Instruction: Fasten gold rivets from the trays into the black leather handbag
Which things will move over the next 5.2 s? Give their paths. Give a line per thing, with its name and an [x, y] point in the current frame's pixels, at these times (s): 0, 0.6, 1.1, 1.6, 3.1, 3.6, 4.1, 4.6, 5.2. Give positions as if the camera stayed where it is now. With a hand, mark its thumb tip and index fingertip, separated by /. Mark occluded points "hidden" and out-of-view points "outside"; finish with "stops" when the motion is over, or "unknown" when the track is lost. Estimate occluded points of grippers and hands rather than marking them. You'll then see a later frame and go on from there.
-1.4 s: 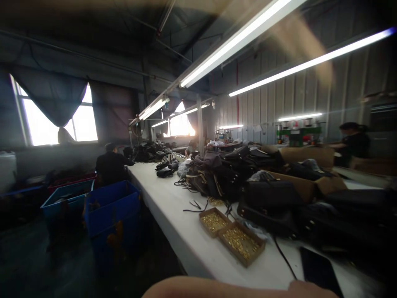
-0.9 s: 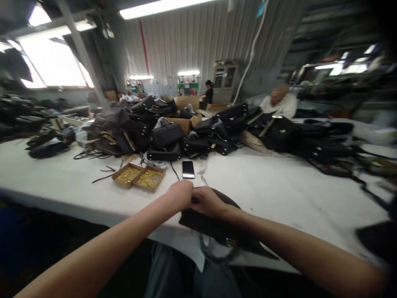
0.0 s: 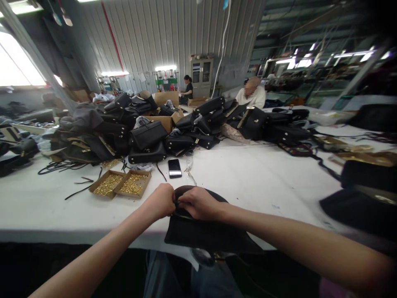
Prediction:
black leather handbag: [208, 228] [205, 220] [193, 212] [194, 215] [208, 246] [211, 250] [213, 247] [214, 250] [208, 247]
left hand: [172, 208]/[173, 210] [172, 206]/[174, 198] [177, 202]/[179, 195] [176, 205]/[178, 198] [173, 216]/[177, 222] [171, 225]/[179, 221] [176, 222]/[178, 211] [177, 223]/[179, 212] [179, 226]/[176, 212]
right hand: [183, 205]/[184, 210] [152, 171]/[150, 172] [135, 193]/[133, 190] [128, 181]/[132, 183] [184, 206]/[182, 206] [183, 217]/[183, 212] [182, 218]/[182, 213] [182, 220]/[180, 216] [181, 220]/[181, 217]

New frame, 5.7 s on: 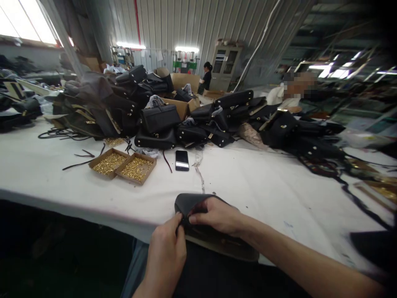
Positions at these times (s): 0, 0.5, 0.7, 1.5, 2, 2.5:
black leather handbag: [216, 252] [208, 259] [207, 263] [203, 259] [198, 254] [197, 249]
left hand: [181, 223]/[187, 215] [180, 233]/[186, 231] [179, 236]/[184, 239] [175, 235]/[182, 249] [173, 231]/[179, 239] [174, 230]/[179, 223]
right hand: [191, 223]/[189, 220] [183, 226]/[182, 225] [180, 228]/[177, 224] [181, 233]/[179, 223] [178, 225]/[177, 217] [176, 223]/[176, 215]

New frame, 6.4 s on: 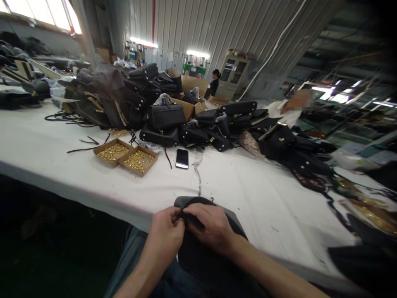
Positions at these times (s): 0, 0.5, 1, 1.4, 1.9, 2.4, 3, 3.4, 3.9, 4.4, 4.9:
black leather handbag: [206, 252] [206, 249] [205, 243] [206, 241] [220, 226] [217, 221] [217, 219] [217, 217] [214, 213] stops
left hand: [184, 220]/[192, 216] [184, 219]/[189, 218] [183, 215]/[187, 206] [183, 211]/[186, 217] [185, 200]/[182, 205] [187, 197]/[181, 200] [189, 196]/[186, 197] [192, 198]/[188, 196] stops
right hand: [191, 219]/[184, 213] [193, 213]/[188, 210] [193, 208]/[187, 207] [194, 207]/[189, 206] [196, 202]/[191, 191] [198, 198]/[192, 185] stops

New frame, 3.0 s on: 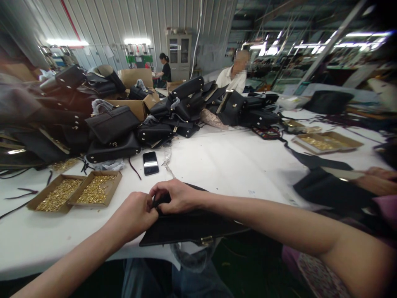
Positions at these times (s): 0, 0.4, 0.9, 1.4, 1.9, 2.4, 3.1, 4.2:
black leather handbag: [187, 223] [187, 221] [185, 217] [185, 214] [186, 213] [188, 211] [189, 213] [190, 214]
left hand: [152, 213]/[146, 218] [157, 212]/[150, 215] [155, 213]/[147, 217] [157, 211]/[149, 215] stops

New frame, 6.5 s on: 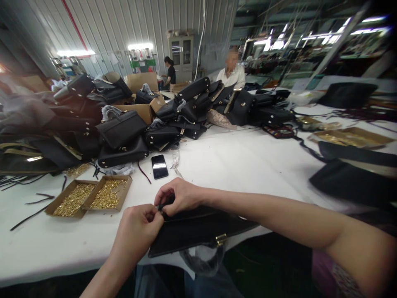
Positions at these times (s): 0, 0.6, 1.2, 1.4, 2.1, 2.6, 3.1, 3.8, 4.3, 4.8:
black leather handbag: [197, 227] [194, 226] [192, 228] [188, 222] [187, 220] [190, 230] [189, 228] [187, 238] [179, 236] [179, 235]
small gold rivet: [161, 210] [158, 213] [157, 212] [156, 210] [158, 216] [156, 217] [156, 220] [148, 218] [147, 220] [145, 217]
left hand: [160, 214]/[157, 226] [158, 216]/[156, 227] [157, 214]/[157, 222] [157, 213]/[157, 220] [158, 216]/[150, 232] [157, 216]/[157, 226] [157, 221]/[153, 234] [149, 220]/[148, 226] [146, 222]/[144, 228] [146, 218]/[144, 225]
right hand: [166, 214]/[156, 207] [162, 217]/[153, 208] [161, 215]/[153, 207] [160, 213]/[153, 205] [163, 213]/[151, 203] [161, 219]/[148, 201] [162, 215]/[149, 209] [159, 219]/[143, 213] [153, 221]/[140, 216] [149, 217]/[139, 212]

